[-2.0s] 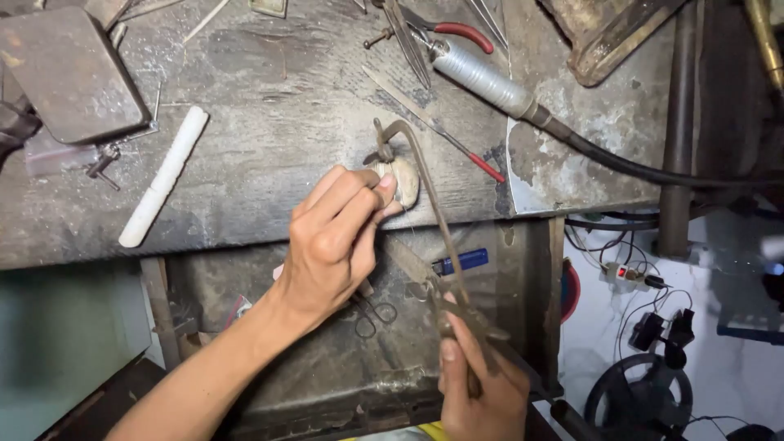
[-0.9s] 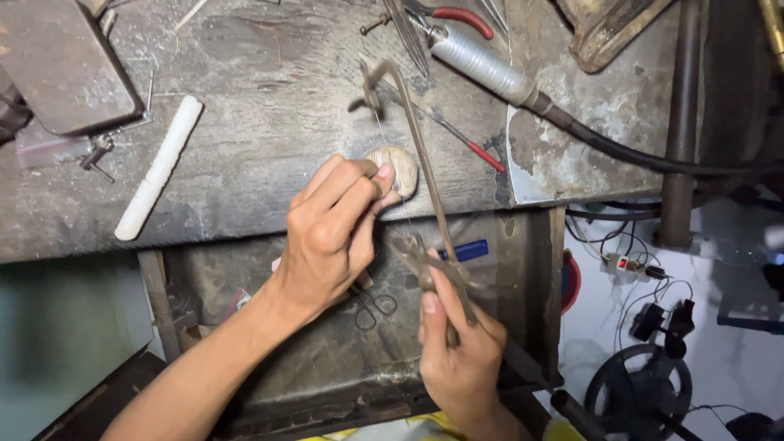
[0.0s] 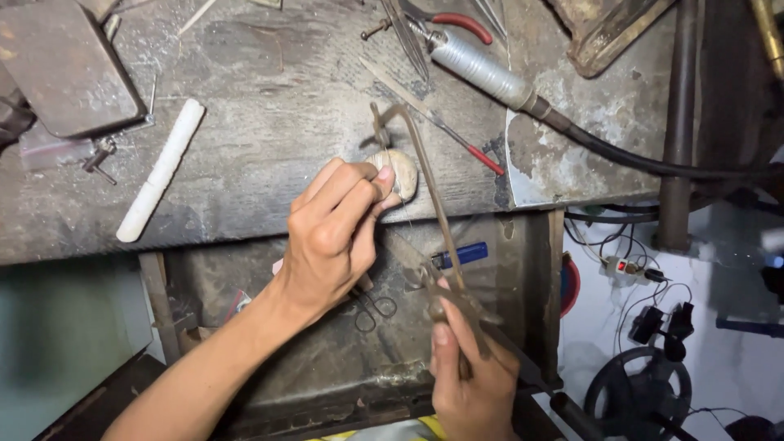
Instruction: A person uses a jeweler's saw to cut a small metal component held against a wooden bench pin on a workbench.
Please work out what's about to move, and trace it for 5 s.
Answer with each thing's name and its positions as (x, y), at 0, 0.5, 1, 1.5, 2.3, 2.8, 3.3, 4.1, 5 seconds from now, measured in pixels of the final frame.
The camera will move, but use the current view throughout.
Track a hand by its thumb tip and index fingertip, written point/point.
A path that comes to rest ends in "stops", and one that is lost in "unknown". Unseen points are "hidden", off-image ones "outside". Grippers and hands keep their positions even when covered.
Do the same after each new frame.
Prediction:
jeweler's saw: (446, 236) (430, 198) (447, 237) (433, 201) (438, 222) (438, 216) (436, 214) (442, 229) (435, 218)
right hand: (442, 330)/(441, 300) (427, 291)/(426, 259) (446, 332)/(443, 301) (428, 291)/(428, 264) (433, 317)/(438, 286) (435, 306)/(436, 275) (430, 307)/(433, 278) (439, 320)/(440, 294) (428, 311)/(432, 283)

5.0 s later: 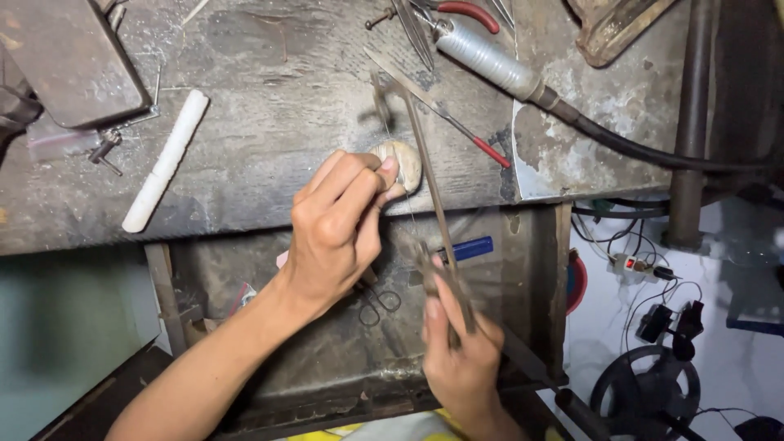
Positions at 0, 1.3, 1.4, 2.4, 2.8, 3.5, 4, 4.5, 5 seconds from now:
jeweler's saw: (439, 211) (436, 187) (443, 222) (440, 209) (444, 225) (497, 220) (498, 205) stops
small silver ring: (393, 174) (395, 172) (395, 174) (394, 171) (395, 172) (395, 173) (389, 167) (382, 168) (339, 161)
left hand: (390, 174)/(376, 203) (389, 173)/(377, 204) (388, 174)/(378, 203) (389, 174)/(379, 199) (389, 174)/(378, 200) (387, 178)/(382, 192) (385, 174)/(376, 172) (378, 177)/(371, 161) (258, 145)/(233, 115)
right hand: (431, 304)/(435, 277) (429, 284)/(430, 256) (436, 310)/(437, 278) (430, 298)/(430, 270) (434, 309)/(435, 278) (466, 323)/(470, 295) (460, 285)/(479, 253) (461, 286)/(484, 256) (453, 285)/(480, 256)

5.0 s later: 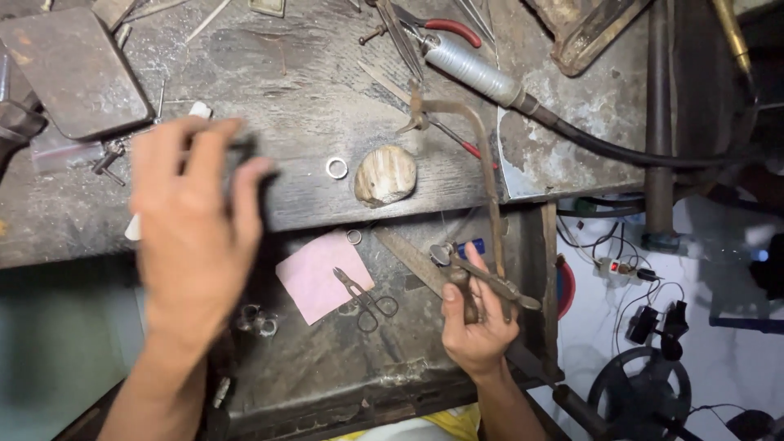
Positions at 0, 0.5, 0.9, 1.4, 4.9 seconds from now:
jeweler's saw: (485, 211) (469, 216) (452, 237) (434, 242) (452, 156)
white wax stick: (167, 172) (226, 163) (376, 241) (378, 244) (254, 141)
left hand: (261, 153)/(237, 125) (218, 167)/(218, 144) (370, 247)/(385, 217) (368, 251)/(386, 221) (262, 145)/(262, 129)
right hand: (447, 286)/(471, 257) (436, 291)/(459, 265) (432, 305)/(452, 274) (427, 307)/(444, 275) unknown

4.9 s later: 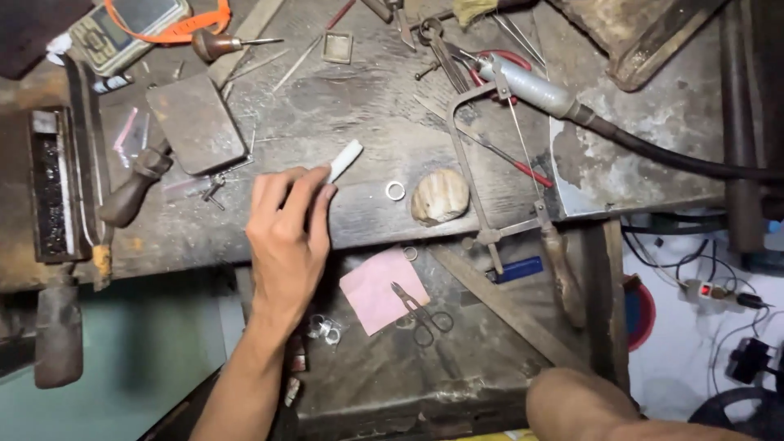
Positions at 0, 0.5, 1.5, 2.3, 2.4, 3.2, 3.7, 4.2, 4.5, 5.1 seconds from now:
jeweler's saw: (505, 184) (505, 184) (451, 254) (540, 237) stops
small silver ring: (394, 191) (394, 191) (394, 191) (407, 196) (409, 197) (433, 199) stops
white wax stick: (322, 181) (320, 189) (381, 250) (290, 190) stops
left hand: (329, 184)/(329, 170) (323, 195)/(323, 180) (373, 256)/(385, 227) (380, 219)/(400, 196) (406, 204)/(408, 188) (434, 206)/(430, 190) stops

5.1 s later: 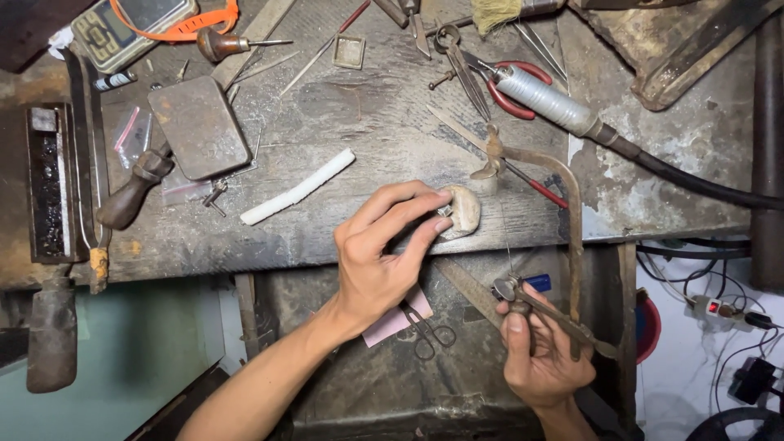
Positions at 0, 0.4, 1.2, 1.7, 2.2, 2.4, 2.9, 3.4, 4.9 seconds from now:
jeweler's saw: (561, 250) (562, 250) (560, 250) (538, 238) (485, 237) (474, 241) (467, 234) (468, 242) (465, 244)
left hand: (447, 215)/(445, 196) (448, 215)/(447, 199) (447, 217)/(445, 203) (446, 214)/(445, 199) (448, 216)/(452, 206) (446, 215)/(447, 210) (443, 214)/(447, 214) (444, 212)/(446, 217) (443, 213)/(441, 223)
right hand: (512, 313)/(531, 290) (513, 315)/(531, 296) (516, 315)/(531, 289) (507, 328)/(519, 290) (489, 311)/(510, 289) (486, 304)/(497, 285) (479, 302)/(493, 277) (485, 309)/(497, 285) (493, 307)/(501, 288)

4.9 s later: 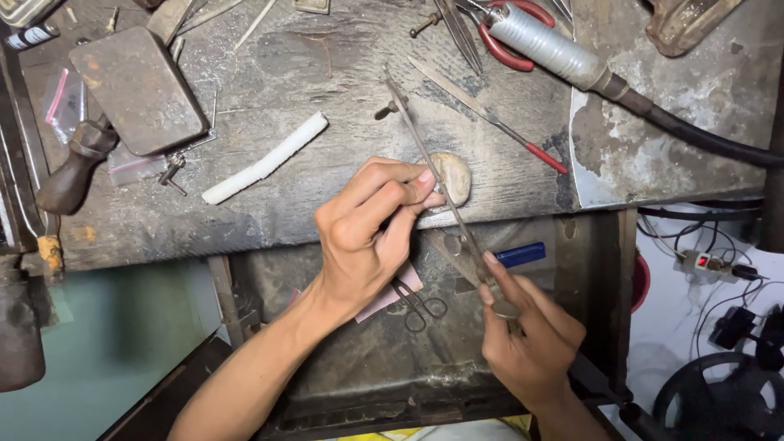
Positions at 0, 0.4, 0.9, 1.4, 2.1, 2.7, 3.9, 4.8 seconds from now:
jeweler's saw: (456, 217) (457, 215) (464, 227) (461, 221) (465, 213) (474, 203) (474, 197) (439, 215)
left hand: (429, 187)/(427, 198) (430, 184)/(425, 197) (430, 186)/(426, 197) (431, 187)/(428, 196) (440, 192)/(435, 182) (438, 188)/(435, 198) (438, 191)/(437, 192) (438, 211)/(417, 217)

